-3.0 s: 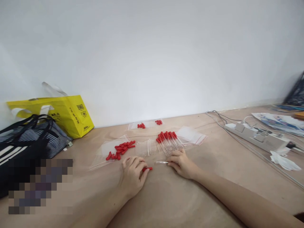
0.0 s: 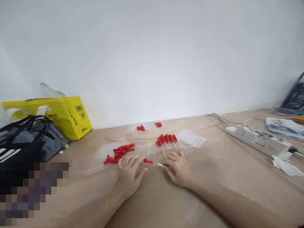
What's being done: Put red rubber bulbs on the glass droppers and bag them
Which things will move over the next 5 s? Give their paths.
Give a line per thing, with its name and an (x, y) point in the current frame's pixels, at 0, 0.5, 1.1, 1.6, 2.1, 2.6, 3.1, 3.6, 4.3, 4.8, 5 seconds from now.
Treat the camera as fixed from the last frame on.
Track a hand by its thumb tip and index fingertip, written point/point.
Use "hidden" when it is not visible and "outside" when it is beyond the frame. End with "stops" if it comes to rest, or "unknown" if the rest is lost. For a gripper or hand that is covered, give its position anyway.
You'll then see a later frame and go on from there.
red rubber bulb: (148, 161) (167, 137) hidden hidden hidden hidden hidden hidden hidden hidden hidden
clear glass dropper tube: (159, 165) (171, 144) hidden hidden hidden hidden hidden hidden hidden hidden hidden
red rubber bulb: hidden hidden hidden hidden hidden hidden (142, 169) (147, 171) (145, 168) (147, 175) (147, 176)
clear glass dropper tube: hidden hidden hidden hidden hidden (157, 166) (157, 169) (157, 169) (154, 169) (155, 173) (154, 175)
left hand: (144, 168)/(146, 160) (125, 157)/(124, 152) (125, 158)/(125, 156) (124, 158)/(124, 154) (126, 152)/(127, 149) (130, 148)/(132, 149) (141, 168)/(142, 169) (147, 171)/(149, 173) (146, 169)/(148, 170) (149, 175)/(150, 178) (149, 176)/(150, 179)
right hand: (165, 165)/(164, 167) (173, 144)/(171, 145) (165, 146)/(164, 147) (160, 147)/(161, 150) (159, 149)/(159, 151) (166, 165)/(164, 168) (164, 169)/(162, 171) (161, 167)/(162, 168) (157, 169)/(155, 173) (159, 172)/(156, 175) (159, 173)/(156, 178)

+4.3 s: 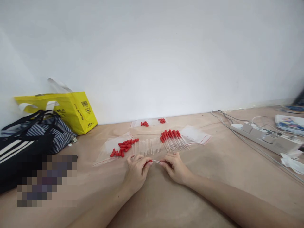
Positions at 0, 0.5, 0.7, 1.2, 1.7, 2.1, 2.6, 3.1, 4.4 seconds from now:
red rubber bulb: (150, 161) (152, 168) (151, 169) (152, 169) (148, 164) (158, 136) stops
clear glass dropper tube: (158, 162) (159, 167) (158, 168) (159, 167) (158, 164) (162, 143) hidden hidden (163, 145)
left hand: (150, 162)/(152, 164) (153, 168)/(154, 171) (153, 168)/(155, 172) (155, 169)/(155, 170) (150, 164)/(151, 162) (130, 153)/(129, 148) (128, 154)/(125, 151) (124, 152)/(120, 155) (150, 166)/(152, 167)
right hand: (161, 162)/(160, 167) (164, 165)/(160, 169) (163, 166)/(160, 171) (161, 166)/(158, 169) (163, 166)/(162, 166) (164, 145)/(163, 144) (160, 143)/(161, 145) (158, 144)/(160, 144) (168, 160)/(170, 162)

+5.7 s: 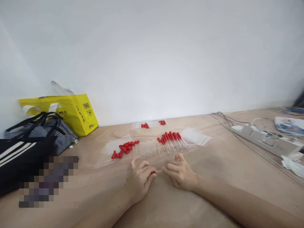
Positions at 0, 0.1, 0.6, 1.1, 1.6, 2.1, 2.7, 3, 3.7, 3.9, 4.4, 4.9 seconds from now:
red rubber bulb: (153, 172) (154, 173) (152, 170) (154, 172) (153, 169) (157, 142) stops
clear glass dropper tube: (160, 171) (160, 172) (160, 169) (160, 169) (159, 169) (160, 149) hidden hidden hidden (163, 148) stops
red rubber bulb: hidden hidden hidden hidden hidden hidden hidden hidden (139, 135) (148, 152) (143, 158) (143, 162)
clear glass dropper tube: hidden hidden hidden hidden hidden hidden hidden hidden (159, 154) (166, 168) stops
red rubber bulb: hidden hidden hidden hidden hidden hidden hidden hidden hidden (148, 157) (147, 164) (147, 164)
left hand: (154, 172)/(156, 176) (155, 172)/(157, 176) (156, 172)/(157, 166) (154, 170)/(158, 169) (153, 169)/(158, 168) (138, 157)/(137, 146) (127, 151)/(126, 150) (131, 148)/(130, 146) (139, 136)/(139, 137) (146, 152)/(150, 147) (142, 158)/(144, 158) (143, 162)/(143, 163)
right hand: (170, 171)/(163, 171) (170, 172)/(162, 172) (165, 168)/(163, 169) (168, 168)/(161, 168) (166, 169)/(159, 166) (163, 151)/(161, 149) (157, 144)/(159, 146) (157, 146)/(159, 148) (163, 157)/(163, 158) (170, 168)/(169, 169) stops

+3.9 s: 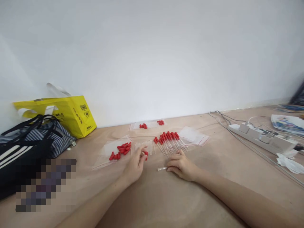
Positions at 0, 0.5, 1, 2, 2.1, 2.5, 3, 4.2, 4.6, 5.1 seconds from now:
red rubber bulb: (145, 153) (141, 159) (141, 162) (151, 167) (150, 165) (151, 165) (152, 170) (150, 171) (155, 143) (155, 141)
clear glass dropper tube: (164, 168) (163, 167) (164, 167) (163, 167) (163, 164) (159, 164) (158, 170) (159, 170) (161, 149) hidden
red rubber bulb: (146, 158) (144, 164) (144, 164) (144, 164) (144, 164) (144, 164) (144, 164) (144, 164) (144, 164) (136, 171)
left hand: (144, 153)/(147, 148) (140, 159)/(142, 159) (141, 163)/(141, 164) (151, 167)/(153, 168) (151, 166)/(152, 167) (150, 167)/(154, 165) (153, 171)/(154, 172) (153, 171)/(154, 172) (144, 173)/(140, 163) (141, 170)/(142, 169)
right hand: (167, 168)/(167, 169) (167, 167)/(165, 168) (167, 167)/(166, 168) (165, 165)/(167, 166) (166, 164)/(167, 166) (162, 165)/(160, 165) (165, 170)/(159, 171) (164, 169)/(163, 171) (165, 151)/(164, 153) (161, 144)/(162, 145)

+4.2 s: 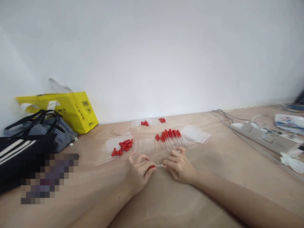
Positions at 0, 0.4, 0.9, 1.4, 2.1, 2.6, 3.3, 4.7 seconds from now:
red rubber bulb: (152, 167) (157, 140) (157, 138) hidden hidden hidden hidden hidden
clear glass dropper tube: (161, 166) (163, 146) hidden hidden hidden hidden hidden hidden
red rubber bulb: (146, 161) (146, 161) (138, 166) (139, 164) (144, 162) (149, 161) (151, 166) (154, 139)
clear glass dropper tube: hidden hidden hidden hidden (165, 151) (158, 159) (158, 165) hidden
left hand: (155, 167)/(156, 168) (146, 169)/(142, 159) (143, 166)/(144, 165) (141, 164)/(141, 166) (145, 162)/(148, 162) (149, 162)/(152, 161) (152, 167)/(154, 168) (123, 148)/(122, 145)
right hand: (166, 165)/(165, 167) (166, 148)/(166, 150) (163, 141)/(164, 142) (156, 142)/(158, 143) (173, 152)/(169, 152) (168, 161)/(159, 158) (168, 164)/(160, 166) (158, 141)/(158, 142)

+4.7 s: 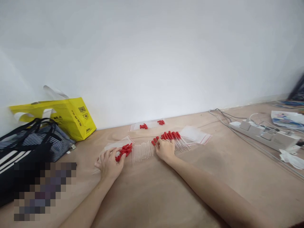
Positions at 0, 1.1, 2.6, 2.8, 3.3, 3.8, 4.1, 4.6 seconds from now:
clear glass dropper tube: hidden hidden (167, 168) (166, 166) (163, 163) (159, 166) (159, 169) (160, 172)
left hand: (123, 153)/(121, 150) (128, 149)/(128, 149) (151, 169)/(153, 170) (152, 169)/(154, 169) (150, 166)/(155, 163) (151, 166)/(156, 166) (153, 168)/(156, 171) (155, 172)/(158, 176)
right hand: (158, 144)/(158, 145) (164, 159)/(164, 161) (176, 166)/(178, 167) (171, 168)/(173, 163) (169, 162)/(166, 162) (165, 170)/(161, 169) (168, 169)/(162, 170) (167, 172)/(163, 174)

